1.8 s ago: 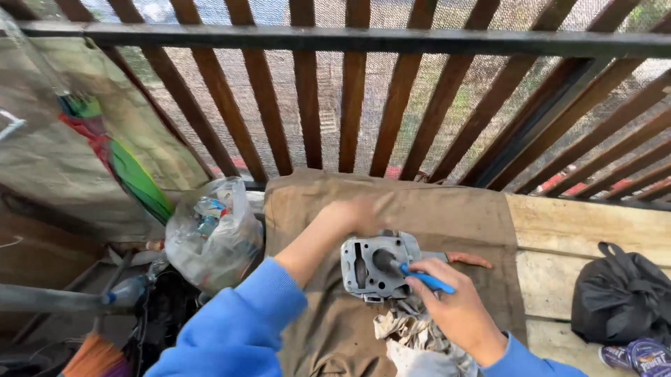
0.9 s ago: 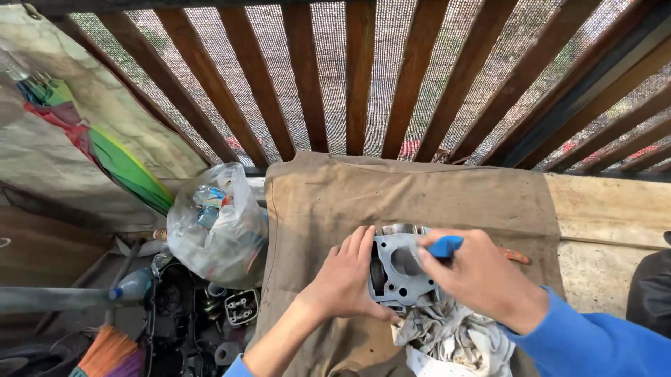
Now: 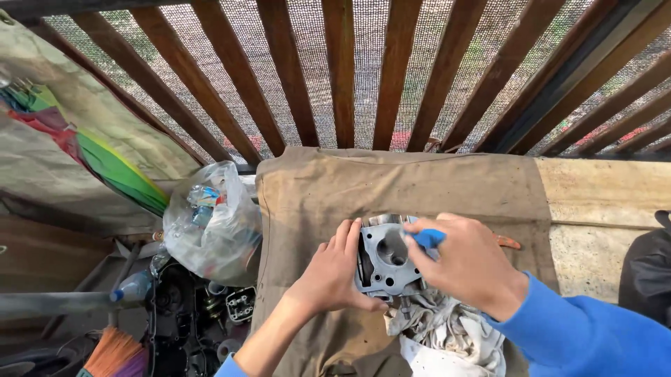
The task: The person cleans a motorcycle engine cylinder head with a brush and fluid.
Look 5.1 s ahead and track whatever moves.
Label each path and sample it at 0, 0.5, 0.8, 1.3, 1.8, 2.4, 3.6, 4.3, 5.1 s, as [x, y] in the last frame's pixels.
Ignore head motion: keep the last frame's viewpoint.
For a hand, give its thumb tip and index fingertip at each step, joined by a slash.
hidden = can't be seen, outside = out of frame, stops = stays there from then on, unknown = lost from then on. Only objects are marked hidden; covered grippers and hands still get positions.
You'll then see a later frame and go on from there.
blue-handled paintbrush: [417, 240] [411, 243] [411, 251] [413, 252] [409, 253] [413, 263] [414, 264] [416, 260] [417, 241]
right hand: [405, 249]/[400, 233] [403, 257]/[399, 241] [403, 257]/[398, 240] [407, 259]/[405, 245] [406, 261]/[402, 248] [407, 264]/[402, 251] [407, 266]/[401, 254] [407, 262]/[404, 247] [404, 253]/[404, 239]

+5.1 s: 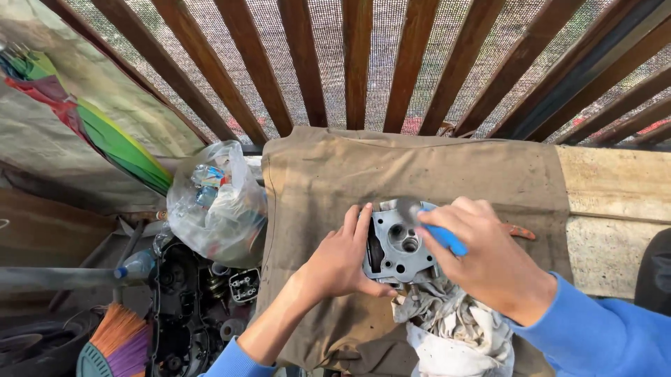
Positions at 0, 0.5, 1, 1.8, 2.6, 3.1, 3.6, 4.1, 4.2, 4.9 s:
blue-handled paintbrush: [434, 230] [428, 241] [436, 228] [431, 242] [436, 253] [440, 228] [428, 258] [456, 260] [485, 234] [476, 264]
right hand: [420, 242]/[419, 228] [422, 242]/[422, 233] [425, 237]/[424, 228] [426, 246]/[423, 230] [426, 258]/[422, 243] [422, 247]/[417, 240] [418, 268]/[414, 258] [448, 266]/[444, 256] [465, 244]/[466, 237] [461, 268]/[473, 273]

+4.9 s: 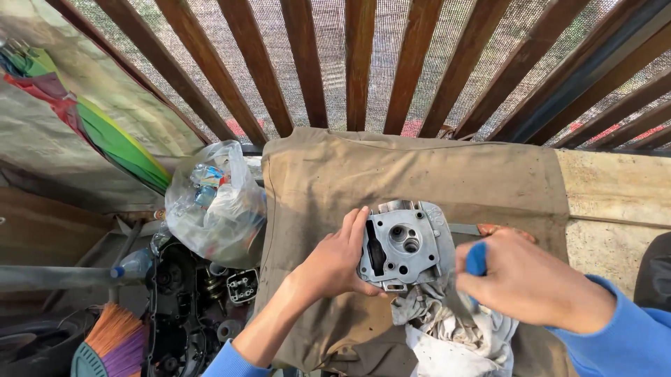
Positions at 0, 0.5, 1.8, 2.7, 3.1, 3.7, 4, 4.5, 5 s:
blue-handled paintbrush: [474, 268] [468, 214] [463, 219] [467, 257] [469, 239] [465, 250] [461, 227] [438, 239] [440, 236]
right hand: [459, 272]/[471, 277] [461, 220]/[457, 208] [452, 230]/[453, 222] [451, 247]/[465, 258] [451, 241]/[458, 244] [448, 253]/[455, 257] [440, 238]/[439, 230] [428, 249]/[424, 236] [433, 245]/[432, 234]

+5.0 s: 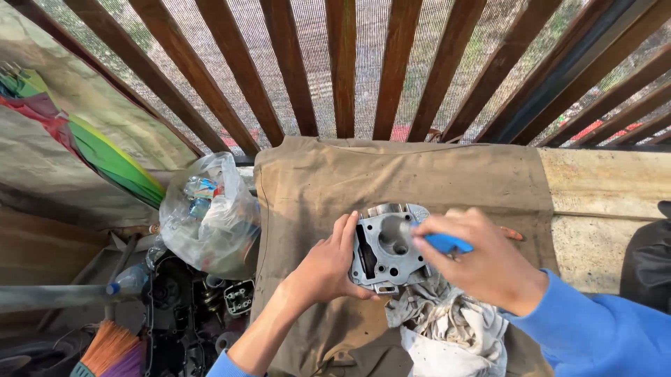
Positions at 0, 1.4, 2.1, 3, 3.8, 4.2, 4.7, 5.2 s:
blue-handled paintbrush: [428, 238] [462, 268] [456, 274] [479, 231] [457, 250] [438, 237] [433, 239] [415, 225]
right hand: [422, 247]/[420, 235] [448, 258]/[460, 263] [445, 258]/[456, 265] [457, 241]/[461, 243] [441, 254]/[446, 252] [426, 248]/[423, 243] [422, 253]/[420, 242] [411, 234]/[407, 226]

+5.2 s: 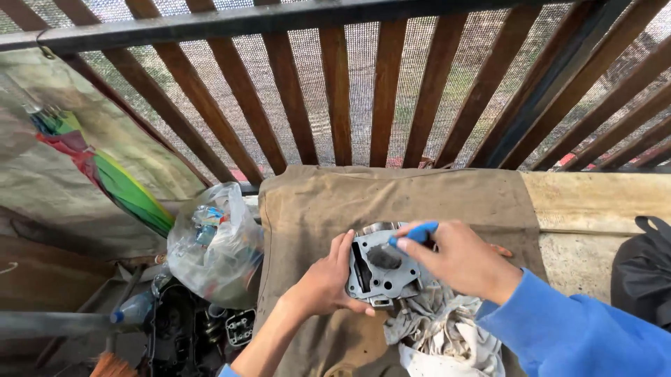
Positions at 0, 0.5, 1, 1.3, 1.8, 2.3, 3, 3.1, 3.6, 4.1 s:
blue-handled paintbrush: [405, 241] [415, 249] [407, 246] [401, 248] [406, 245] [408, 244] [409, 247] [416, 230] [399, 257] [404, 258]
right hand: [401, 249]/[398, 242] [413, 253]/[412, 249] [405, 248]/[407, 243] [399, 250]/[405, 246] [400, 252]/[404, 243] [405, 249]/[406, 240] [406, 249]/[409, 243] [406, 249]/[409, 244] [402, 260]/[402, 247] [405, 261]/[402, 250]

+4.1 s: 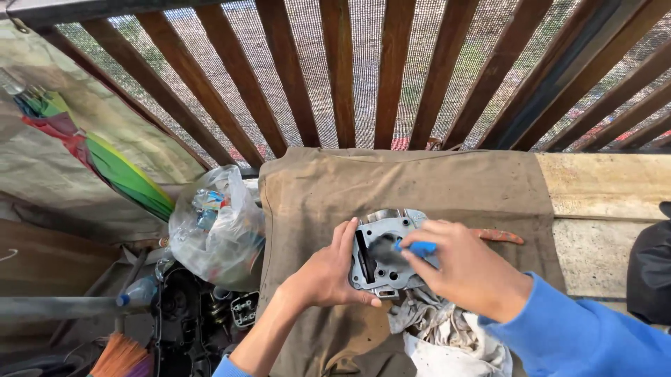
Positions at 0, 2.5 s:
blue-handled paintbrush: [407, 248] [356, 250]
gray metal cylinder head: [389, 251] [367, 274]
left hand: [375, 310]/[348, 217] [355, 258]/[367, 230]

